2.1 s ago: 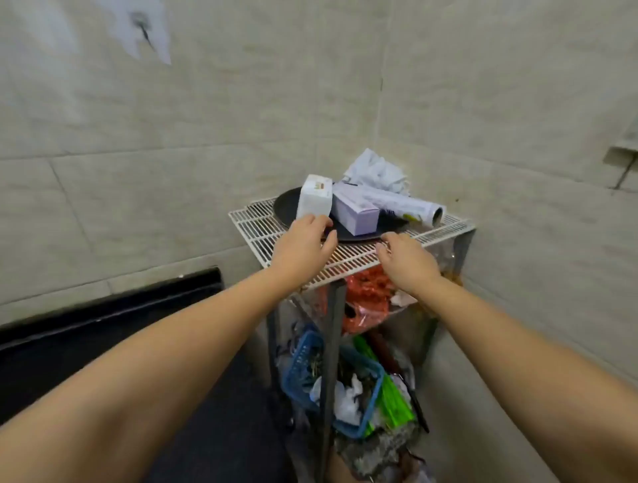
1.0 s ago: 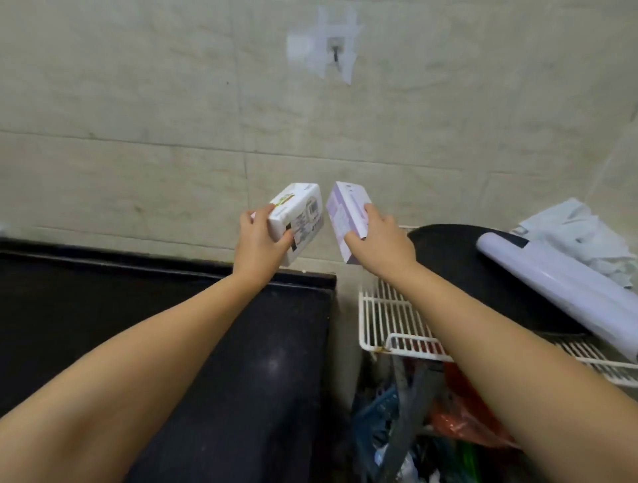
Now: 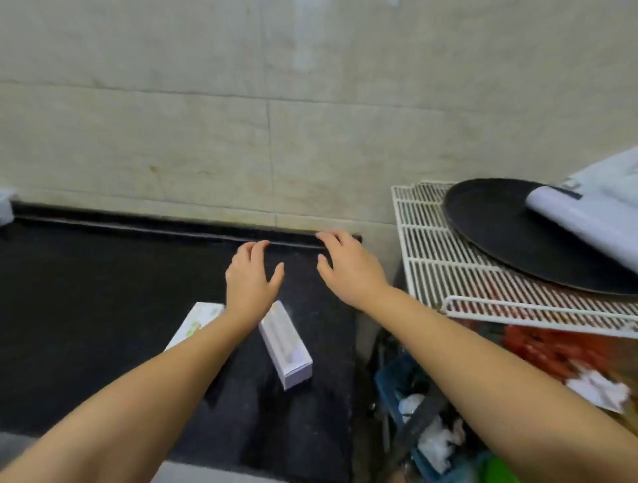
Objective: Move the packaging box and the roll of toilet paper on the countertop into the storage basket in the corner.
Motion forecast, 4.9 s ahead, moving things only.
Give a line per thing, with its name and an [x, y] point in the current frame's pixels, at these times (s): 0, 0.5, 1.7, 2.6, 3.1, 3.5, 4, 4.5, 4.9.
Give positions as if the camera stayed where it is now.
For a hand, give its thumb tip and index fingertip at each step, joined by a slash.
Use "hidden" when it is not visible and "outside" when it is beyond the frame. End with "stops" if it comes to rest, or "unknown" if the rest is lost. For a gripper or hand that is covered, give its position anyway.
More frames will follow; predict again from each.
purple and white cardboard box: [285, 345] [285, 345] [285, 345] [193, 319] outside outside outside outside outside
thick white roll: [593, 225] outside [348, 192] [262, 297] outside outside outside outside outside
printed paper wrapper: [603, 224] outside [349, 198] [265, 302] outside outside outside outside outside
left hand: [280, 265]/[265, 244] [571, 254]/[549, 248] [294, 289]/[290, 289] [193, 308]/[155, 287] outside outside outside outside outside
right hand: [319, 252]/[319, 229] [594, 253]/[606, 207] [325, 188]/[334, 195] [247, 298]/[262, 294] outside outside outside outside outside/[4, 278]

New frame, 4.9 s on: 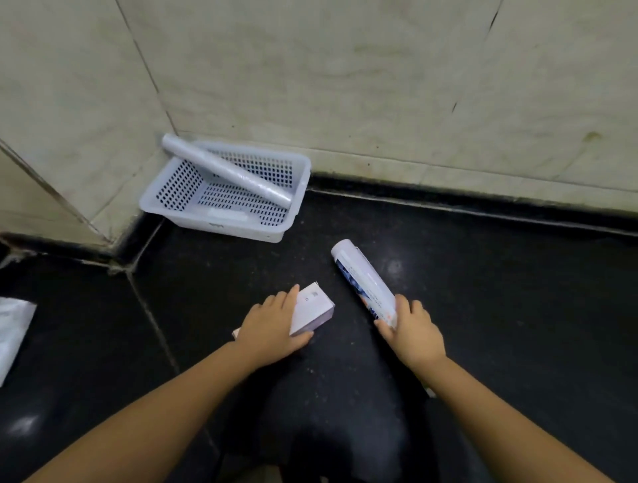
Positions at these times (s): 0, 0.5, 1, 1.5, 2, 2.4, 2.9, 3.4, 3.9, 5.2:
purple and white cardboard box: [294, 315] [313, 298] [318, 286] [334, 290] [324, 266] [335, 263] [320, 258] [314, 262] [281, 306] [283, 316]
thick white roll: [381, 307] [392, 323] stops
printed paper wrapper: [379, 309] [396, 334] stops
bundle of blue-striped zip bags: hidden hidden hidden [369, 279] [365, 270] [361, 262] [376, 253] [373, 252] [392, 252] [259, 182]
left hand: [312, 328]/[295, 281] [343, 314]/[338, 267] [337, 303]/[342, 258] [351, 313]/[362, 259] [336, 284]/[342, 230] [342, 284]/[351, 227] [336, 279]/[349, 236] [333, 281]/[343, 238] [304, 313]/[300, 276] [216, 201]/[218, 207]
right hand: [377, 319]/[397, 297] [357, 278]/[356, 265] [389, 265]/[375, 243] [388, 241]/[369, 247] [391, 287]/[362, 268] [404, 260]/[372, 239] [368, 257]/[383, 242] [369, 259]/[377, 276] [433, 248]/[431, 261] [265, 177]/[267, 179]

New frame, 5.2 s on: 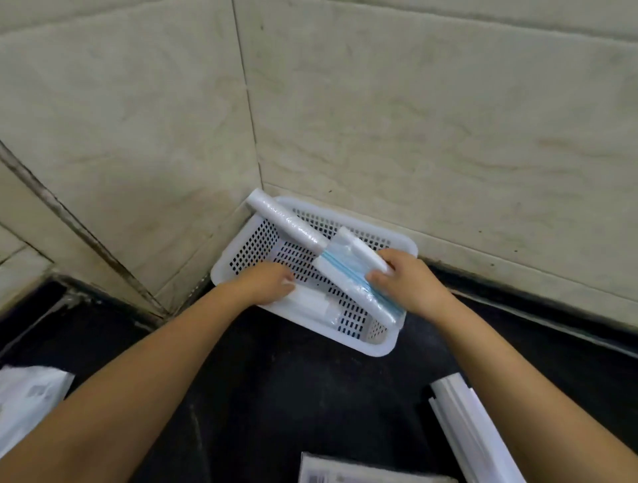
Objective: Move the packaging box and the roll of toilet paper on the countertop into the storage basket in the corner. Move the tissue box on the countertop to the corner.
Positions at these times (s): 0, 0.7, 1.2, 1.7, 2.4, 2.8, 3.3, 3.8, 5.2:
thick white roll: [477, 433] [480, 460] outside [531, 431] [314, 231] [298, 253] [304, 272] stops
printed paper wrapper: [464, 438] [464, 438] [494, 480] outside outside stops
bundle of blue-striped zip bags: [357, 276] [310, 299] [306, 290] stops
left hand: [295, 279]/[295, 283] [276, 272]/[268, 300] outside/[496, 478] outside [296, 303]/[286, 321] [290, 300]/[282, 320] [386, 308]/[376, 315] outside outside
right hand: [368, 274]/[371, 277] [315, 294]/[324, 273] outside/[513, 449] outside/[581, 432] [329, 267]/[332, 220] [310, 276]/[308, 242] [507, 328]/[513, 293] outside outside

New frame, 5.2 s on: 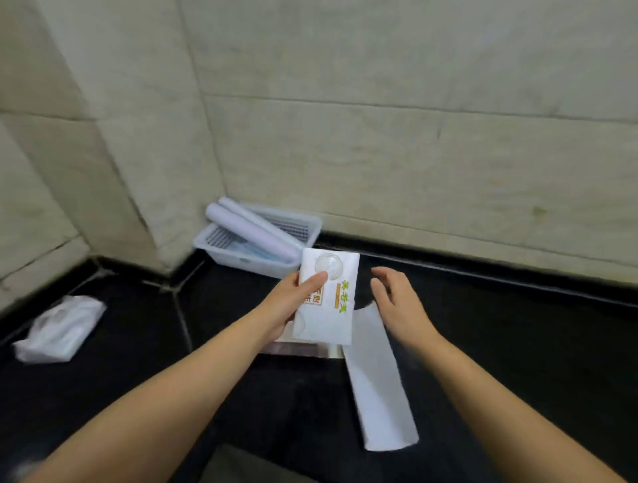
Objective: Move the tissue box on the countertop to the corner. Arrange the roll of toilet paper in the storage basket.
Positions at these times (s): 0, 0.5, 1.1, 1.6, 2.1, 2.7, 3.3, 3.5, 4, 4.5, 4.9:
white box-shaped tissue pack: [327, 296] [99, 336] [119, 340] [113, 356] [112, 362] [94, 295] [87, 295] stops
bundle of blue-striped zip bags: [249, 252] [249, 252] [249, 252] [249, 252] [249, 252] [249, 252] [249, 252] [249, 252] [259, 254] [259, 260] [259, 223]
crumpled soft white tissue pack: [62, 330] [62, 330] [66, 333] [101, 334] [93, 339] [74, 275] stops
left hand: [328, 276]/[328, 277] [68, 324]/[92, 326] [37, 355]/[39, 363] [67, 358]/[66, 357] [43, 360]/[66, 362] [35, 285]/[58, 286] [109, 281]/[118, 280] [191, 255]/[201, 253] [241, 245]/[248, 246] [235, 257]/[241, 255] [237, 259]/[243, 258]
right hand: [372, 282]/[371, 269] [98, 322]/[126, 295] [133, 320]/[151, 306] [138, 324]/[135, 310] [125, 325]/[124, 317] [104, 267]/[103, 266] [186, 260]/[173, 264] [258, 243]/[249, 246] [270, 251]/[266, 252] [260, 259]/[263, 258] [263, 222]/[262, 217]

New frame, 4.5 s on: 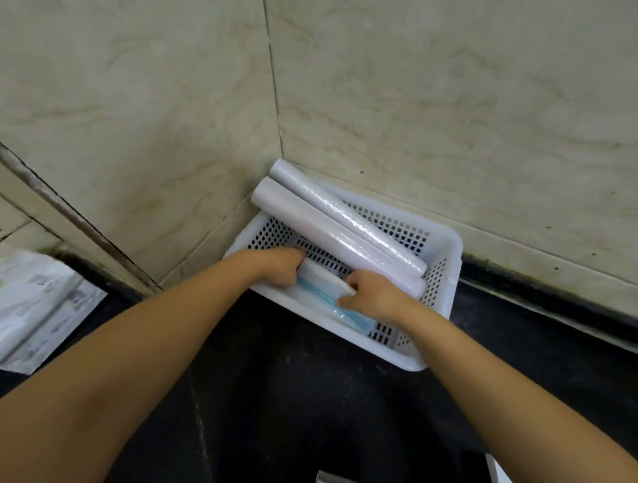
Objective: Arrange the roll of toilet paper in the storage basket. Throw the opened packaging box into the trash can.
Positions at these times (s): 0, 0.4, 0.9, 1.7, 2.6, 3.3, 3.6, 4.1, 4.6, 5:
purple and white cardboard box: [334, 478] [334, 478] [334, 478] [334, 478] [334, 478] [334, 478] [334, 478] outside [540, 425] outside
thick white roll: [337, 239] [337, 239] [337, 239] [337, 239] [346, 188] [358, 228] stops
printed paper wrapper: [497, 471] [497, 471] [497, 471] [497, 471] [497, 471] [497, 471] [497, 471] outside outside hidden
bundle of blue-striped zip bags: [333, 295] [347, 244] [319, 279] hidden hidden hidden hidden hidden hidden hidden
thin shiny plastic film roll: [349, 217] [349, 217] [349, 217] [349, 217] [338, 235] [333, 241] [334, 257] stops
left hand: [290, 278]/[301, 273] [295, 286]/[305, 284] [285, 273]/[293, 285] [290, 276]/[315, 255] [310, 251]/[335, 222] [328, 259]/[354, 226] [451, 482]/[459, 431] outside outside/[553, 406] unknown
right hand: [337, 299]/[344, 301] [357, 243]/[354, 229] [322, 286]/[314, 286] [334, 272]/[332, 277] [364, 219]/[368, 190] [422, 239]/[422, 204] [532, 407]/[528, 363] outside unknown

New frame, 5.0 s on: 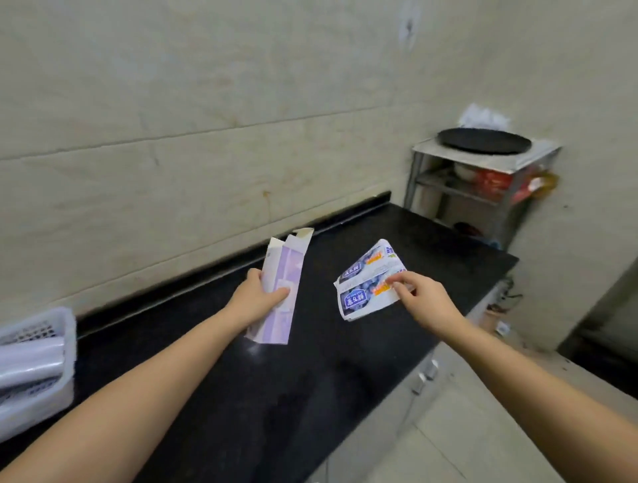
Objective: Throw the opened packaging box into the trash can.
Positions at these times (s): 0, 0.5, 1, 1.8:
purple and white cardboard box: [279, 291] outside outside outside
printed paper wrapper: [369, 282] outside outside outside
left hand: [287, 287]/[266, 278] outside outside outside
right hand: [393, 284]/[384, 283] outside outside outside

